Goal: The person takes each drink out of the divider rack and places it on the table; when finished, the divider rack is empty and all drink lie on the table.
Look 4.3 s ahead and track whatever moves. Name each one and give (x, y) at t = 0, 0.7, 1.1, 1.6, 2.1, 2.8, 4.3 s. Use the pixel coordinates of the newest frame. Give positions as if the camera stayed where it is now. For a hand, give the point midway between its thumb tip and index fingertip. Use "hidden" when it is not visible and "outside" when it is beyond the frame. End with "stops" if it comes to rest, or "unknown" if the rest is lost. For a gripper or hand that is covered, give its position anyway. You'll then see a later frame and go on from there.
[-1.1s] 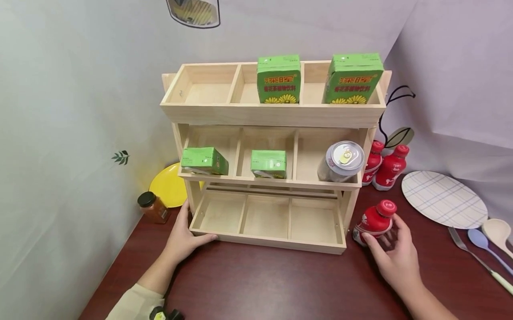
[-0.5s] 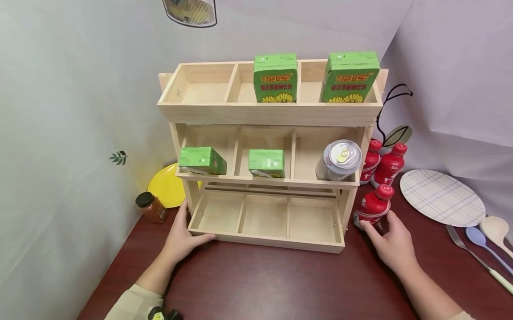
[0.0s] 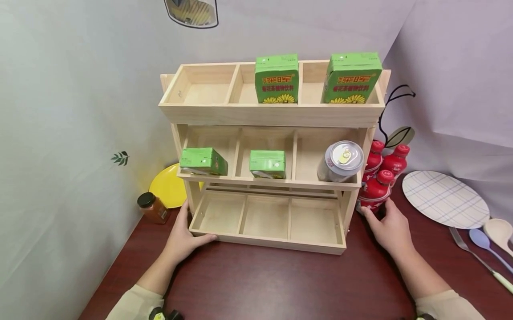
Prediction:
red drink bottle: (375, 191) (375, 181) (375, 178) stops
silver drink can: (340, 162) (340, 162) (340, 162) (340, 162) (340, 162) (340, 162) (358, 162)
right hand: (369, 205) (372, 193) (370, 191) (372, 188) (388, 183) (381, 165) (367, 163)

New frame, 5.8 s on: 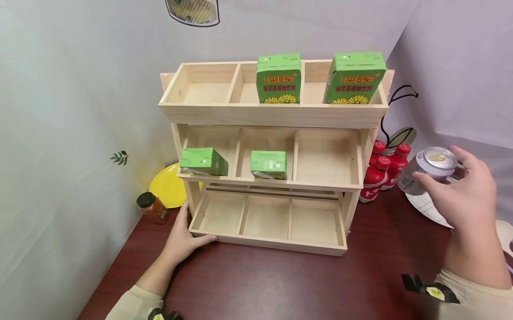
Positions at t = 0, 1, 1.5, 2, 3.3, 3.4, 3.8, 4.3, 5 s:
silver drink can: (426, 171) (404, 186) (400, 189) (398, 187) (400, 184) stops
right hand: (435, 160) (410, 175) (404, 180) (402, 178) (360, 170) (345, 172) (302, 169) (274, 161) (279, 164)

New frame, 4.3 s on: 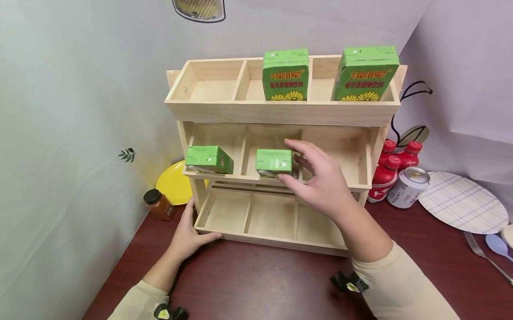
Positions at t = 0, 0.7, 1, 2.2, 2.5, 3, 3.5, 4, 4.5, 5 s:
green tea carton: (274, 163) (281, 164) (290, 162) (342, 186) (358, 194) (381, 205) (392, 207) (398, 205) (386, 208) (385, 207)
right hand: (280, 160) (285, 163) (295, 162) (356, 189) (377, 197) (402, 209) (414, 202) (411, 201) (395, 203) (395, 202)

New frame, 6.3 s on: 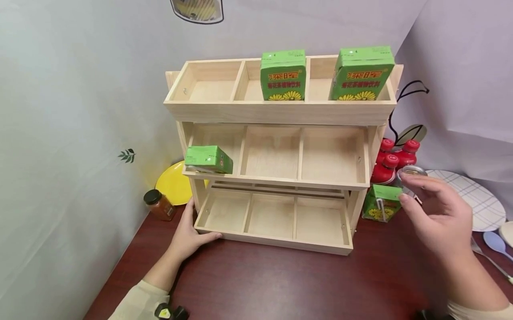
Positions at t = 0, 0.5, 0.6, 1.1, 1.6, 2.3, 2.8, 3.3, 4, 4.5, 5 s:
green tea carton: (208, 160) (208, 160) (208, 160) (208, 160) (208, 160) (206, 159) (212, 160) (219, 166) (236, 180) (253, 186) (289, 190)
right hand: (408, 191) (375, 188) (364, 181) (304, 168) (244, 163) (203, 154) (210, 158) (222, 162) (236, 178) (256, 184) (295, 188)

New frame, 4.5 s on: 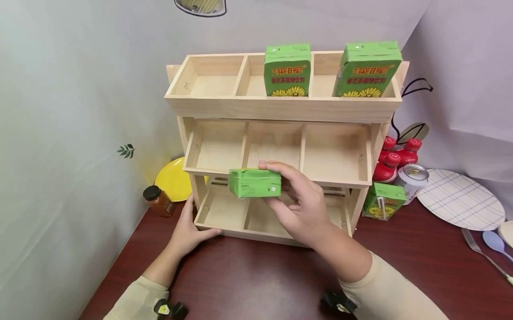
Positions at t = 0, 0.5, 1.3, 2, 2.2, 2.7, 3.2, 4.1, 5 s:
green tea carton: (255, 183) (291, 188) (346, 209) (389, 205) (400, 202) (419, 208) (425, 214) (421, 207) (425, 207)
right hand: (259, 181) (299, 186) (360, 206) (407, 202) (417, 197) (434, 200) (438, 208) (431, 202) (450, 160)

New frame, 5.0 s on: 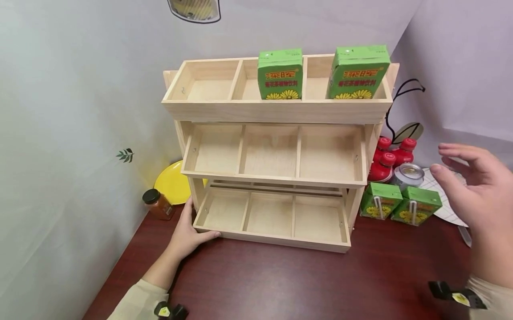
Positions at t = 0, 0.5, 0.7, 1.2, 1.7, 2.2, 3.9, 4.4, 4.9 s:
green tea carton: (358, 73) (358, 73) (358, 73) (358, 73) (358, 73) (359, 74) hidden hidden (429, 164)
right hand: (443, 159) (427, 116) (421, 102) (397, 70) (377, 54) (366, 67) unknown

